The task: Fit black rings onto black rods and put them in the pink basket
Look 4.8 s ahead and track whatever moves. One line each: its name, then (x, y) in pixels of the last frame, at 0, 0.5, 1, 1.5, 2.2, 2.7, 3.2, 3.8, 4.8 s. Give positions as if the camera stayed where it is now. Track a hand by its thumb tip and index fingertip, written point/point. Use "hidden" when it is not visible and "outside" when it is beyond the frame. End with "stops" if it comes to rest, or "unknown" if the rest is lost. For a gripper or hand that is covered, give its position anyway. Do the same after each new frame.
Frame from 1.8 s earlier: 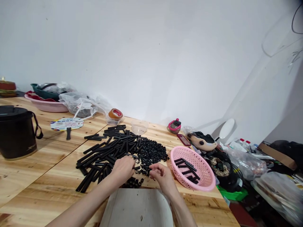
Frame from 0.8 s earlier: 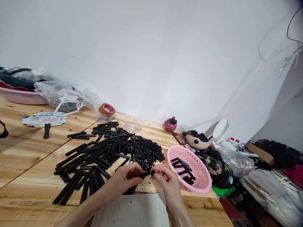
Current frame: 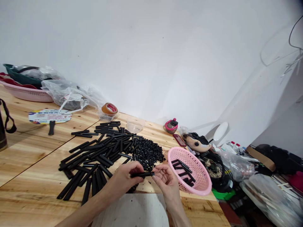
black rod: (142, 175) (142, 175) (142, 176) (141, 177) (141, 177) (141, 178) (142, 171) (150, 197) (166, 187)
left hand: (143, 179)/(143, 176) (144, 178)/(145, 176) (143, 178)/(144, 178) (143, 179)/(143, 179) (141, 179)/(142, 180) (141, 178)/(141, 180) (147, 169)/(145, 170) (144, 203)/(149, 209) (145, 177)/(142, 182)
right hand: (154, 177)/(157, 168) (154, 175)/(157, 168) (153, 178)/(155, 168) (153, 178)/(156, 166) (151, 179)/(155, 168) (150, 179)/(154, 170) (150, 179)/(151, 171) (144, 206)/(145, 186) (169, 177)/(163, 172)

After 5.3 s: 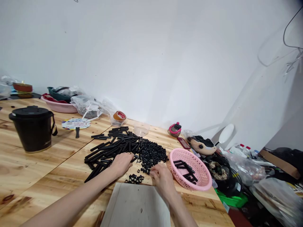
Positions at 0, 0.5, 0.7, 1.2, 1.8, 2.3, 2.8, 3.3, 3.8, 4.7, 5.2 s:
black rod: (134, 158) (143, 160) (143, 160) (145, 164) (145, 166) (145, 166) (145, 166) (145, 166) (145, 167) (147, 171) (145, 171)
left hand: (131, 165)/(134, 162) (146, 159)/(146, 159) (147, 159)/(146, 160) (147, 163)/(144, 162) (148, 165)/(144, 165) (148, 168)/(145, 165) (148, 166)/(145, 165) (148, 166)/(145, 165) (148, 166)/(146, 167) (149, 168)/(146, 171) (149, 174)/(148, 174)
right hand: (154, 172)/(150, 173) (152, 170)/(151, 168) (150, 170)/(153, 167) (149, 170)/(152, 168) (152, 170)/(154, 165) (153, 170)/(153, 167) (155, 170)/(157, 165) (153, 172)/(155, 168) (153, 172)/(154, 169) (152, 175)/(153, 170) (152, 177)/(152, 171)

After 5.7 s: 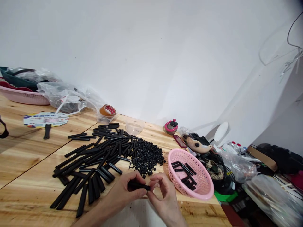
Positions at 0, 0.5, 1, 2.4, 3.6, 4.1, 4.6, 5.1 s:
black rod: (139, 185) (137, 183) (139, 184) (140, 185) (140, 186) (138, 187) (144, 185) (143, 209)
left hand: (146, 191)/(144, 187) (144, 187)/(144, 185) (146, 187)/(146, 184) (148, 188)/(146, 188) (148, 190)/(146, 189) (145, 193)/(144, 192) (150, 186)/(149, 187) (140, 211)/(147, 214)
right hand: (150, 193)/(150, 181) (149, 186)/(151, 179) (150, 188)/(153, 181) (149, 191)/(154, 183) (149, 191)/(153, 178) (145, 199)/(149, 193) (152, 191)/(149, 179) (145, 212)/(143, 200)

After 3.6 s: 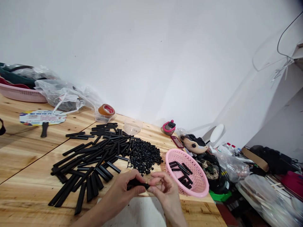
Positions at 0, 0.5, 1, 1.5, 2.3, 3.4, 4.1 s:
black rod: (138, 183) (136, 185) (143, 182) (140, 206) hidden hidden hidden
black rod: hidden hidden hidden hidden (117, 172) (138, 180) (139, 180)
left hand: (146, 187)/(144, 187) (143, 191)/(143, 190) (148, 184)/(148, 185) (138, 208)/(144, 211) (118, 169)/(119, 173) (144, 174)/(145, 171) (144, 174)/(146, 170)
right hand: (148, 188)/(152, 176) (143, 196)/(147, 191) (150, 188)/(147, 177) (142, 209)/(141, 197) (178, 168)/(179, 158) (149, 173)/(147, 171) (152, 171)/(150, 169)

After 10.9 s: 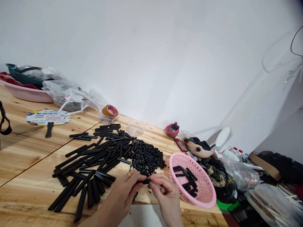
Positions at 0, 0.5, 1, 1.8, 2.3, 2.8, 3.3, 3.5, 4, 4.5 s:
black rod: (143, 182) (143, 183) (142, 185) (148, 186) (147, 206) (151, 205) (149, 206) (155, 201) (152, 205) (146, 213)
left hand: (140, 184)/(147, 183) (141, 182)/(145, 185) (141, 182)/(143, 187) (154, 186)/(152, 190) (146, 216)/(151, 220) (157, 201)/(152, 205) (150, 213)/(147, 221) (161, 194)/(149, 201) (160, 206)/(153, 212) (145, 214)/(152, 217)
right hand: (151, 184)/(150, 183) (149, 185)/(148, 183) (147, 186)/(147, 184) (154, 191)/(152, 172) (140, 222)/(140, 200) (154, 200)/(148, 188) (146, 210)/(143, 198) (160, 187)/(148, 190) (153, 200)/(149, 189) (149, 212)/(145, 204)

